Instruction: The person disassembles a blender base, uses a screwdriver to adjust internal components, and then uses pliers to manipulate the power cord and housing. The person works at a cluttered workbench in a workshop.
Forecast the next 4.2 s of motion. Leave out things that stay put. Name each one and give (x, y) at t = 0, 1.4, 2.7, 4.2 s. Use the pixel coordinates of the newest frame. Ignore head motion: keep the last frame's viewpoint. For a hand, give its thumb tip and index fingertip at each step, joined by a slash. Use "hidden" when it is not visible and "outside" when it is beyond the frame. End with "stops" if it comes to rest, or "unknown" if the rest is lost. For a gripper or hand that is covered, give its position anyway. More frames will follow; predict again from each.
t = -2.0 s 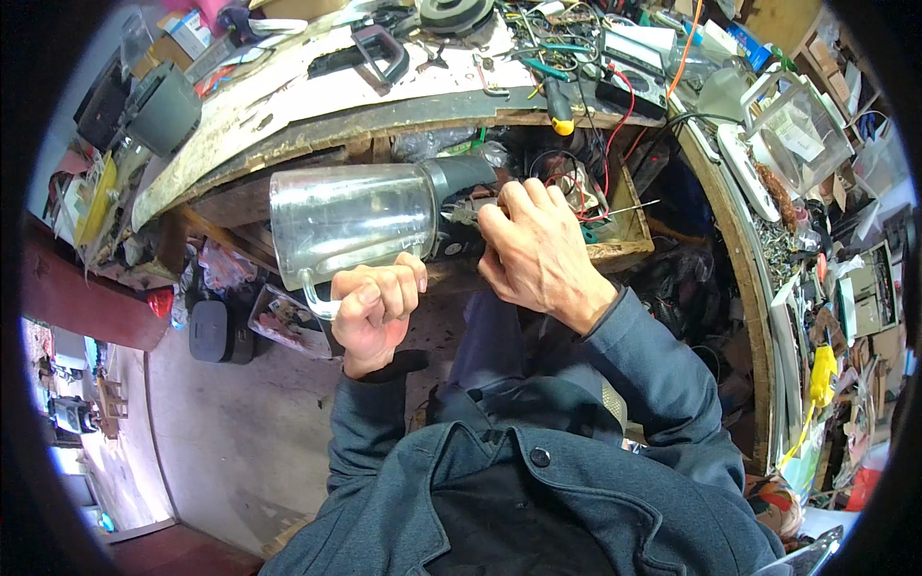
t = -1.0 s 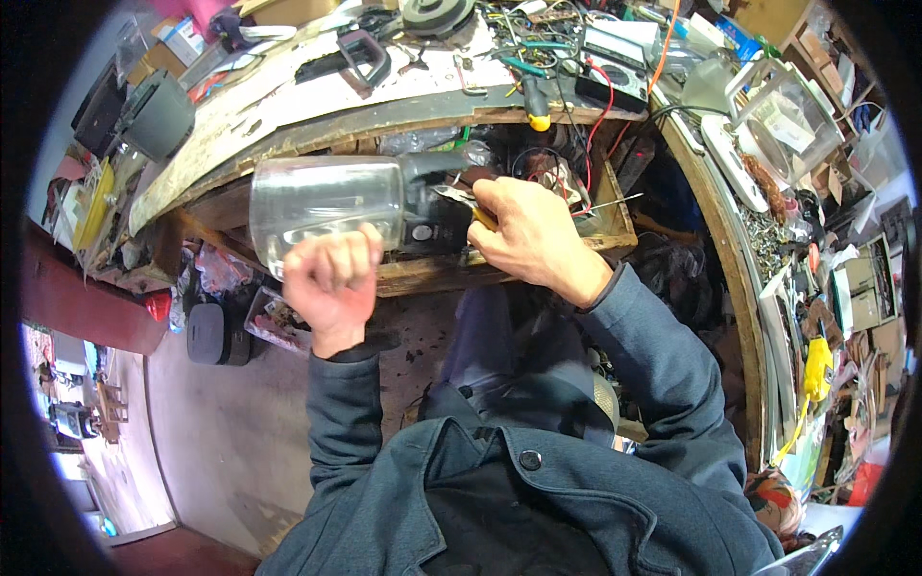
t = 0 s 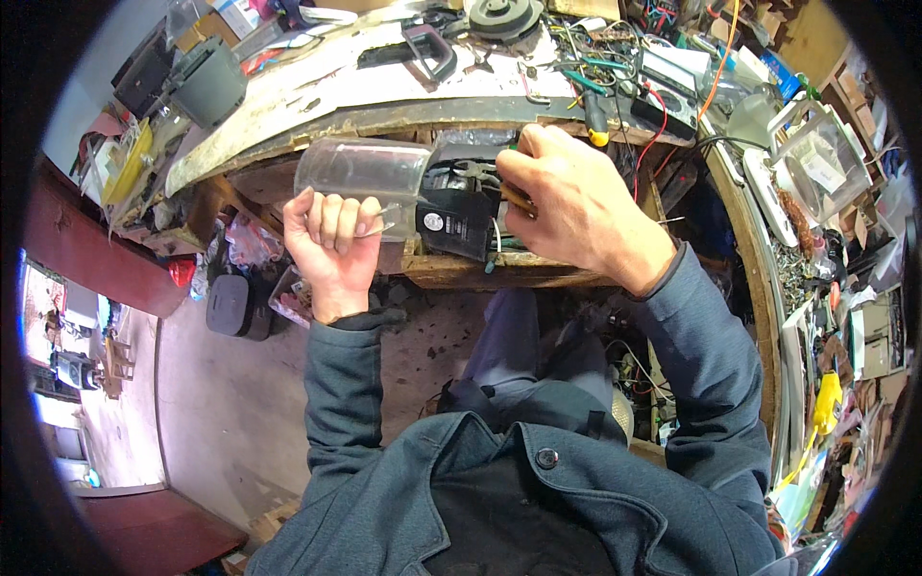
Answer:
yellow-handled cutting pliers: (509, 189) (558, 230) stops
long green-handled screwdriver: hidden (591, 219) (645, 233) (636, 225)
left hand: (307, 192)/(309, 241) (315, 196)/(322, 248) (329, 199)/(338, 252) (328, 199)/(337, 253)
right hand: (520, 209)/(525, 183) (597, 241)/(607, 212) (690, 260)/(693, 229) (692, 262)/(674, 228)

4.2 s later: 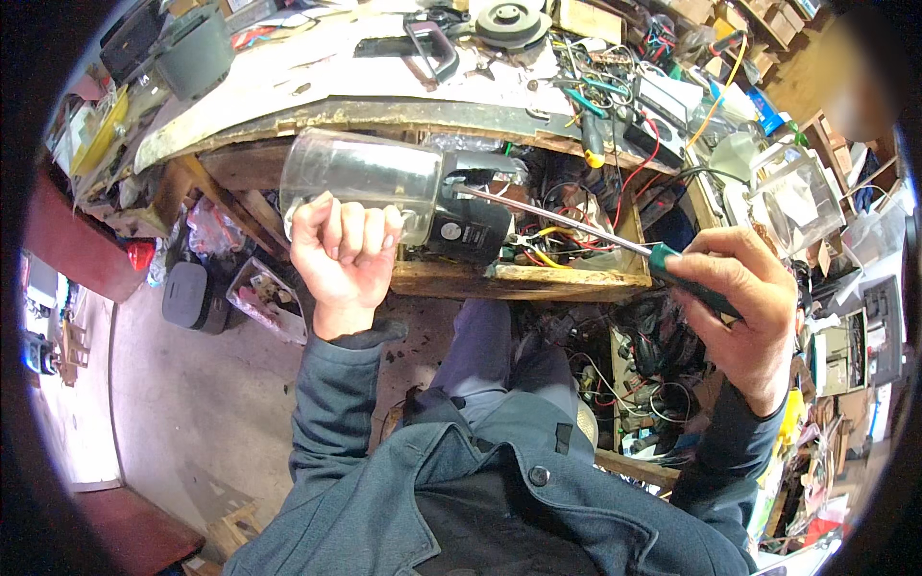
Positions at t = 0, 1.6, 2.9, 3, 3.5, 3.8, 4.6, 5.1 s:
blender with clear jar and black base: (401, 194) (401, 199) (395, 202) (397, 201) (408, 188) (409, 186) (419, 181) (419, 180)
long green-handled screwdriver: (651, 255) (603, 242) (602, 240) (602, 240) (602, 240) (602, 240) hidden hidden
large metal scissors with loop handles: hidden hidden hidden hidden (652, 85) (639, 113) (554, 177) (552, 183)
left hand: (319, 194)/(323, 253) (313, 214)/(314, 276) (319, 222)/(328, 281) (324, 220)/(332, 277) (330, 175)/(324, 236) (338, 159)/(325, 220) (355, 154)/(342, 219) (353, 159)/(341, 224)
right hand: (686, 289)/(678, 258) (604, 258)/(604, 237) (592, 79)/(593, 81) (595, 75)/(597, 75) (638, 79)/(657, 66) (631, 118)/(637, 107) (584, 216)/(563, 168) (581, 218)/(563, 174)

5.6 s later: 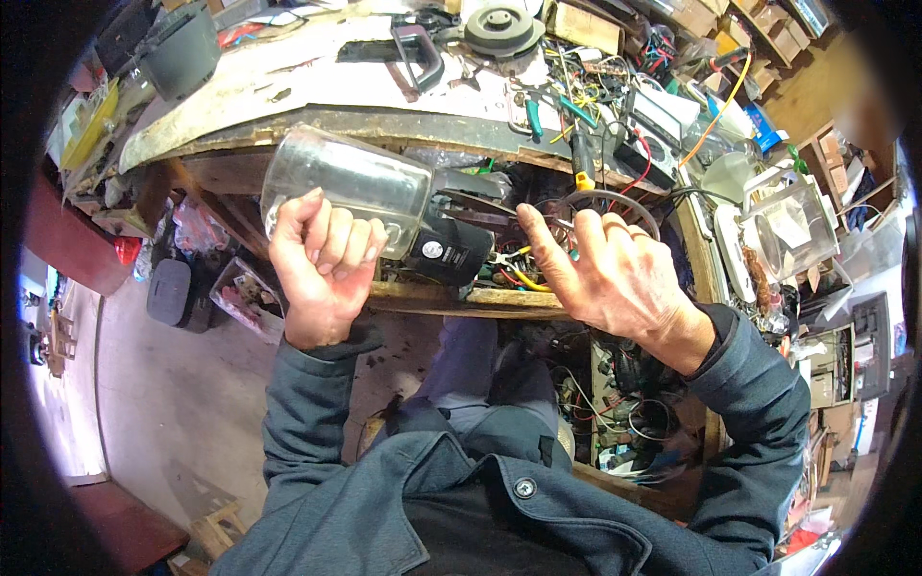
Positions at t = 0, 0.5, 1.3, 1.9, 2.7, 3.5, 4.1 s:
blender with clear jar and black base: (386, 200) (385, 199) (371, 204) (367, 204) (367, 207) (374, 206) (376, 204)
large metal scissors with loop handles: (530, 217) (520, 238) (512, 236) (505, 231) (516, 233) (534, 233) (526, 230)
left hand: (309, 190)/(303, 257) (305, 197)/(299, 263) (286, 203)/(280, 265) (279, 201)/(274, 262) (279, 203)/(276, 262) (291, 191)/(284, 253) (294, 190)/(287, 253)
right hand: (566, 258)/(533, 206) (534, 279)/(525, 221) (526, 274)/(517, 218) (524, 271)/(507, 221) (538, 272)/(523, 223) (545, 261)/(537, 223) (544, 252)/(529, 218)

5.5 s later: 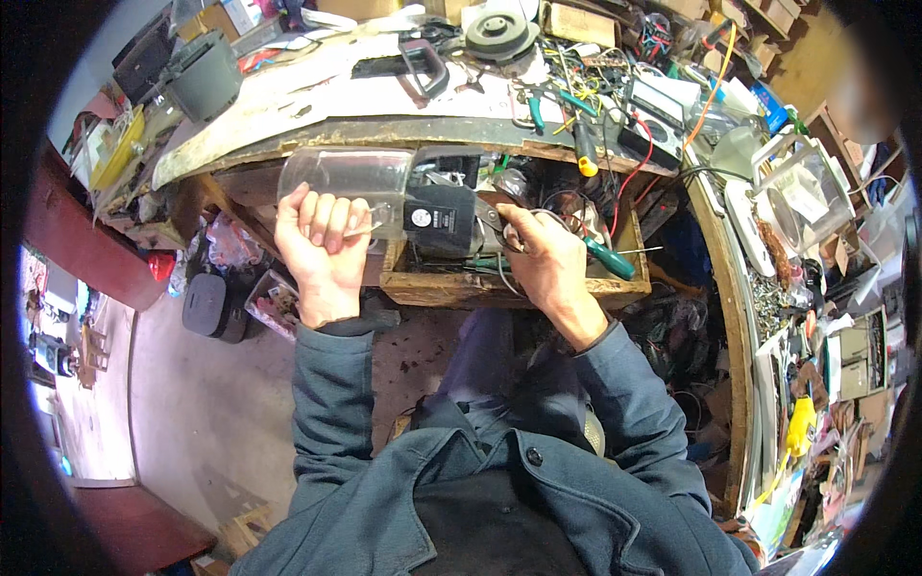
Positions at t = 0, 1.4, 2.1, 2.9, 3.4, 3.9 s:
large metal scissors with loop handles: (504, 226) (511, 204) (501, 229) (498, 240) (516, 243) (523, 249)
left hand: (300, 186)/(297, 238) (300, 198)/(304, 252) (296, 205)/(302, 258) (293, 218)/(300, 270) (293, 217)/(298, 269) (331, 220)/(342, 273)
right hand: (512, 233)/(501, 208) (521, 228)/(506, 191) (502, 252)/(496, 216) (497, 265)/(490, 227) (526, 267)/(518, 229) (546, 289)/(528, 240)

